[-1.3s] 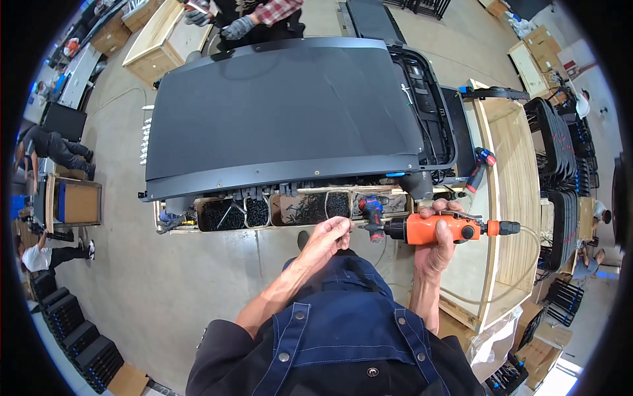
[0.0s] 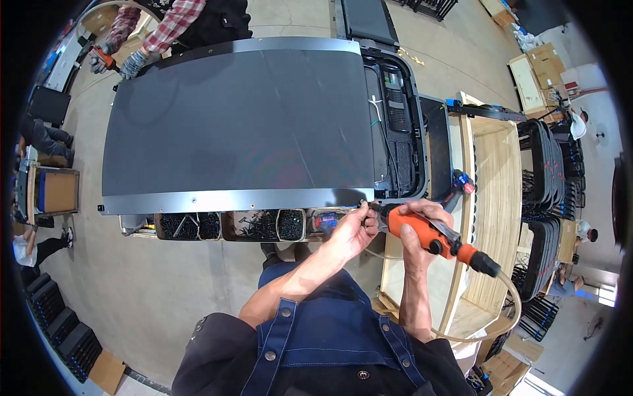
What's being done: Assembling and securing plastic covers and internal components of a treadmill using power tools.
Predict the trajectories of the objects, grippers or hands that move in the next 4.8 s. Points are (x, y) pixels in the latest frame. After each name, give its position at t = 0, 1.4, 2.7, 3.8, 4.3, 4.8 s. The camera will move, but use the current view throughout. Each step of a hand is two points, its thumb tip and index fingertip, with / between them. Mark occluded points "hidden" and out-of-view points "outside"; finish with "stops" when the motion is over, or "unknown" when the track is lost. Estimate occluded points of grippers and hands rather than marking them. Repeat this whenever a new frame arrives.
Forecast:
orange pneumatic screwdriver: (427, 234) (427, 187) (422, 226) (267, 219) (249, 199) (254, 221)
left hand: (361, 201)/(368, 207) (456, 145)/(442, 166) (300, 216)/(306, 212) (258, 196)/(266, 212) (246, 235)/(258, 232) (222, 228)/(235, 228)
right hand: (400, 226)/(428, 210) (369, 187)/(388, 163) (406, 222)/(422, 198) (236, 216)/(240, 194) (228, 207)/(224, 188) (237, 230)/(253, 190)

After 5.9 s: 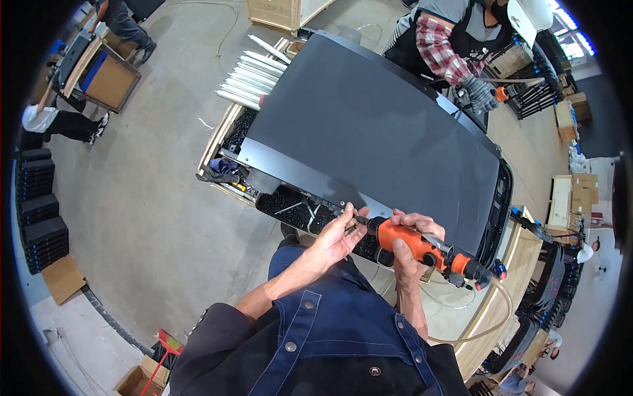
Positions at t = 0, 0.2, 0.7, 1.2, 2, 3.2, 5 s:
orange pneumatic screwdriver: (420, 247) (397, 227) (364, 200) (408, 205) (382, 198) (217, 134) (436, 293)
left hand: (349, 205)/(356, 213) (344, 196)/(358, 208) (326, 228)/(337, 232) (316, 218)/(327, 218) (295, 191)/(305, 192) (275, 189)/(285, 203) (286, 249)/(282, 250)
right hand: (396, 242)/(420, 224) (372, 220)/(397, 203) (339, 203)/(344, 186) (388, 207)/(408, 178) (370, 190)/(389, 171) (220, 153)/(214, 134) (430, 290)/(435, 289)

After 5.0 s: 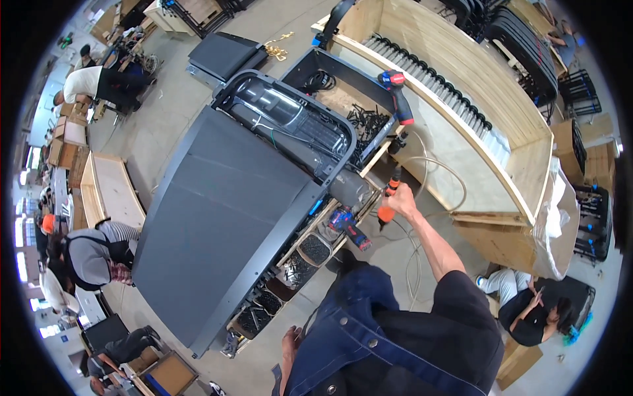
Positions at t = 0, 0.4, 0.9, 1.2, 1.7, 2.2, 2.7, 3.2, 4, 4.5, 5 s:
orange pneumatic screwdriver: (389, 200) (382, 180) (378, 174) stops
metal roller with black pulley: hidden hidden hidden (495, 121) (470, 161) (484, 121) (382, 113) (373, 157) (384, 129) (385, 152) (233, 166)
black rubber drive belt: hidden hidden hidden hidden hidden hidden hidden (308, 102) (375, 119) (379, 143) (264, 87)
left hand: (293, 329)/(297, 328) (302, 309)/(307, 307) (385, 184)/(383, 181) (452, 112)/(449, 109) (457, 123)/(456, 120) (467, 111)/(461, 110) (366, 60)/(359, 59) (375, 153)/(368, 156) (384, 133)/(360, 134) (387, 153)/(359, 151) (269, 88)/(251, 95)
right hand: (387, 202)/(389, 194) (379, 178)/(380, 167) (398, 206)/(390, 196) (480, 121)/(474, 122) (457, 163)/(465, 175) (480, 143)/(481, 141) (416, 150)/(401, 148) (310, 102)/(312, 100) (385, 111)/(380, 115) (397, 156)/(391, 135) (266, 98)/(259, 86)

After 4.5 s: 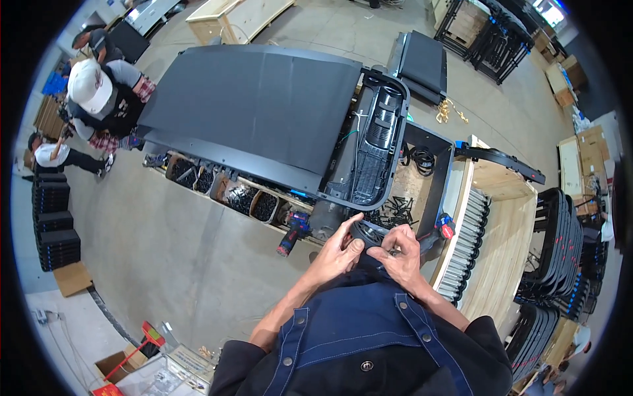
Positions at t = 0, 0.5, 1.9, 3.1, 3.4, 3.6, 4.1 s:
metal roller with black pulley: (367, 241) (306, 108) hidden hidden hidden hidden hidden
black rubber drive belt: (374, 233) (392, 109) hidden hidden hidden hidden hidden
left hand: (364, 242)/(361, 216) (391, 114)/(379, 100) (316, 203)/(310, 202) (333, 204)/(323, 196) (333, 202)/(323, 201) (331, 202)/(322, 202) (333, 193)/(330, 191)
right hand: (368, 253)/(386, 241) (382, 115)/(392, 104) (350, 54)/(357, 65) (391, 76)/(391, 82) (391, 189)/(391, 190) (379, 221)/(382, 221) (402, 204)/(400, 203)

